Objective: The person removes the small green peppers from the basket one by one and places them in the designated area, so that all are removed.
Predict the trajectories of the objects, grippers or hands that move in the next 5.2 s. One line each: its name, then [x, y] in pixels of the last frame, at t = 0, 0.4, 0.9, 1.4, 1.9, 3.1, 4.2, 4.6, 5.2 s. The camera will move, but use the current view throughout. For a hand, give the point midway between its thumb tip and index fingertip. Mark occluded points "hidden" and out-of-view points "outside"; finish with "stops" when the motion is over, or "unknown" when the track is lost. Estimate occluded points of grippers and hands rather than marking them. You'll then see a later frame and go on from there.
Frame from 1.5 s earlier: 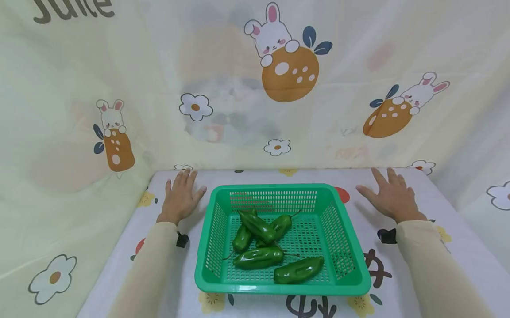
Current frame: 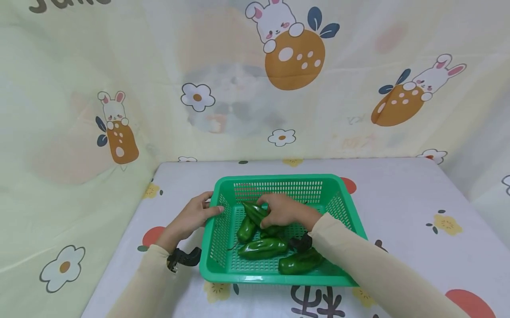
small green pepper: [261, 217] [262, 213] [283, 196] [321, 181] [345, 177] [364, 188] [361, 194] stops
right hand: [267, 212] [269, 209] [291, 194] [324, 179] [347, 174] [368, 187] [365, 197] [366, 192] [325, 189]

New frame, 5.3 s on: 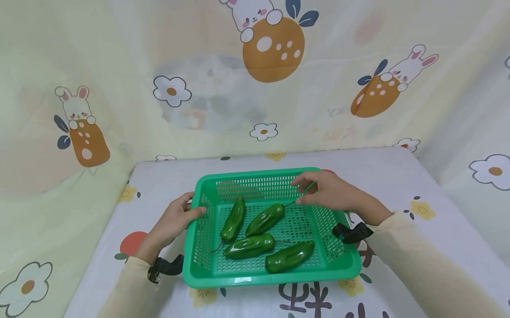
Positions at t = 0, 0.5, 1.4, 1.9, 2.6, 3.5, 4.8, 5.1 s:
small green pepper: [290, 258] [290, 258] [290, 263] [291, 261] [306, 221] [346, 176] [359, 184] [359, 186]
right hand: [300, 192] [294, 239] [294, 258] [296, 255] [308, 217] [350, 172] [363, 182] [363, 183]

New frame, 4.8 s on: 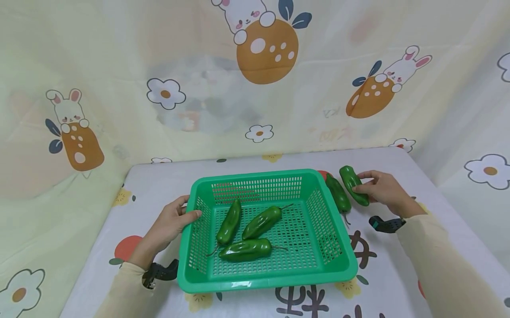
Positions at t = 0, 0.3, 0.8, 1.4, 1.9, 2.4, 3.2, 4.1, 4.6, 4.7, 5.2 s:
right hand: [359, 183] [359, 184] [359, 187] [359, 188] [357, 179] [320, 169] [264, 225] [261, 248] [262, 251] [262, 251] [268, 239]

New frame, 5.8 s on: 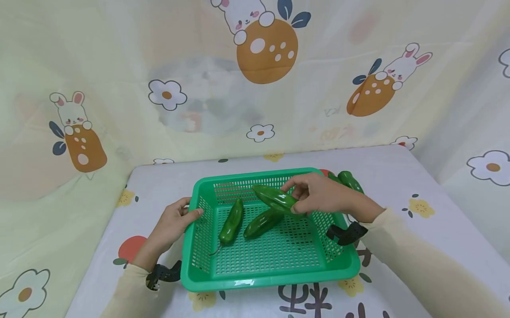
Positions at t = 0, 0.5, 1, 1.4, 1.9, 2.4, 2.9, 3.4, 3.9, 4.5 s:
small green pepper: [278, 200] [314, 175] [344, 168] [359, 169] [369, 178] [368, 182] stops
right hand: [296, 201] [328, 178] [354, 170] [367, 172] [377, 181] [377, 185] [376, 187] [376, 187] [373, 179] [310, 170]

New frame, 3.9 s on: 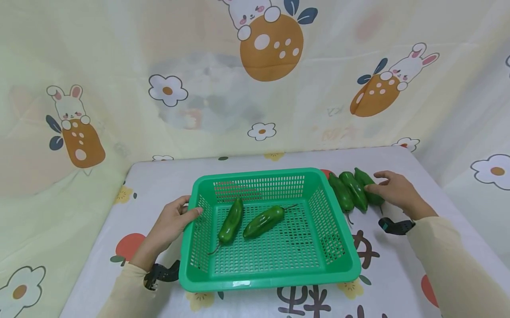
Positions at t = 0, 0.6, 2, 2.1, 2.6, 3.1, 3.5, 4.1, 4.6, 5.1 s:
small green pepper: [265, 221] [265, 221] [261, 222] [261, 222] [268, 212] [307, 197] [344, 198] [365, 223] [371, 235] [368, 238]
right hand: [375, 180] [312, 170] [276, 217] [276, 218] [284, 210] [322, 197] [359, 201] [376, 226] [382, 239] [380, 240]

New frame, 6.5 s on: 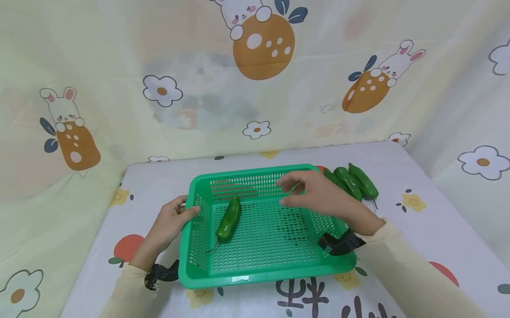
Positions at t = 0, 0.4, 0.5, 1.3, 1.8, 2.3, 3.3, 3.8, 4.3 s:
small green pepper: [229, 219] [229, 219] [229, 219] [230, 223] [245, 210] [269, 195] [341, 196] [369, 208] [382, 224]
right hand: [287, 193] [256, 204] [251, 206] [244, 218] [258, 213] [279, 196] [350, 191] [374, 203] [387, 217]

